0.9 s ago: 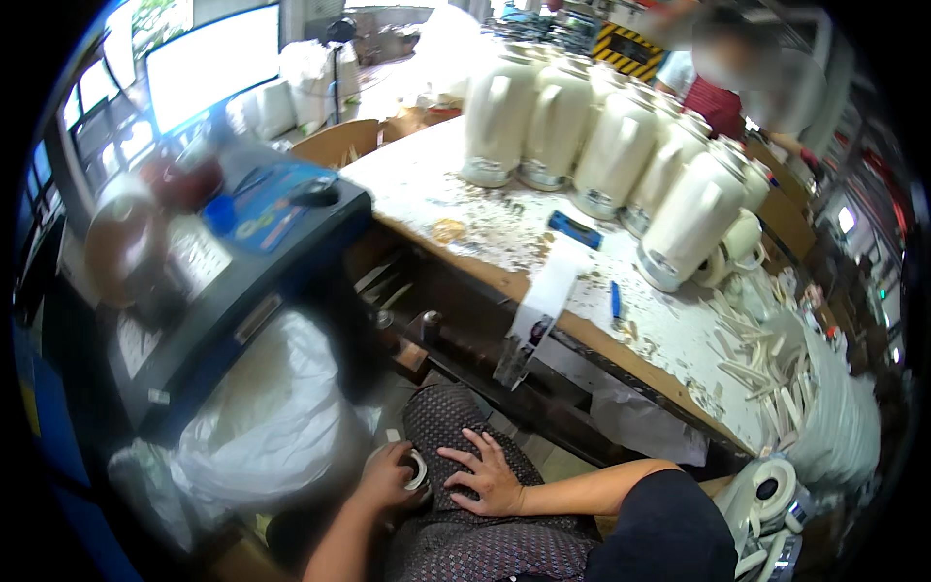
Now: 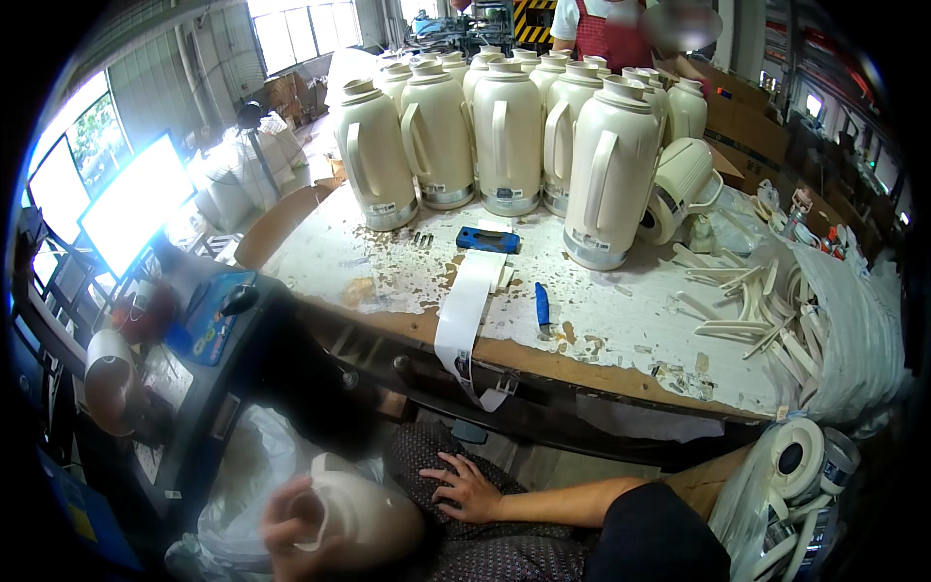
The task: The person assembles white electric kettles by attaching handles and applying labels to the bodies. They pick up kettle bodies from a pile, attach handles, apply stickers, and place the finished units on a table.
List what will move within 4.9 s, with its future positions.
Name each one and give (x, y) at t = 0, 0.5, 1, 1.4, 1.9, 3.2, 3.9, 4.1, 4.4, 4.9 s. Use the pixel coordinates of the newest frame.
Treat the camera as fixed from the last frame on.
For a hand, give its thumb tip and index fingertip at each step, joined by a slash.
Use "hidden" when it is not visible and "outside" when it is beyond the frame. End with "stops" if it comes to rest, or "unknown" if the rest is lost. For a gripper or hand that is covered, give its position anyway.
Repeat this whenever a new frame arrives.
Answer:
white kettle body with open neck: (356, 517) (333, 515) (331, 507) (330, 512) (335, 520) (364, 527) (330, 567) (318, 574) (316, 563) (297, 566)
white U-shaped plastic handle: hidden hidden hidden hidden (699, 284) (809, 211) (385, 258) (308, 405) (293, 437) (278, 448)
left hand: (344, 543)/(319, 534) (239, 475)/(245, 462) (245, 467)/(250, 455) (245, 470)/(250, 456) (243, 467)/(246, 473) (338, 525)/(306, 523) outside outside outside outside/(283, 562)
right hand: (441, 506)/(442, 498) (435, 511)/(433, 504) (641, 284)/(656, 262) (675, 328)/(681, 343) (655, 315)/(679, 301) (779, 258)/(767, 269) (431, 331)/(441, 350) (343, 432)/(358, 463) (344, 476)/(369, 496) (339, 488)/(342, 492)

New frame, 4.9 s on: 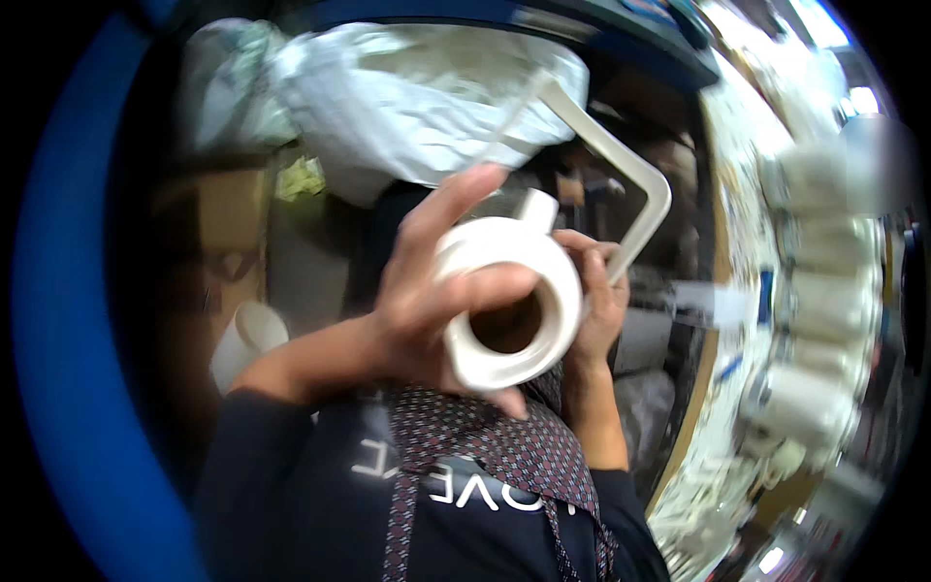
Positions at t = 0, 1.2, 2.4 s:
white kettle body with open neck: (509, 291) (569, 353) hidden
white U-shaped plastic handle: (604, 143) (676, 234) hidden
cream kettle with metal base band: (825, 297) (825, 297) (838, 263)
left hand: (518, 408)/(521, 278) (519, 316)/(519, 267) (371, 205)/(386, 202)
right hand: (595, 254)/(579, 251) (584, 418)/(591, 358) (858, 272)/(852, 277)

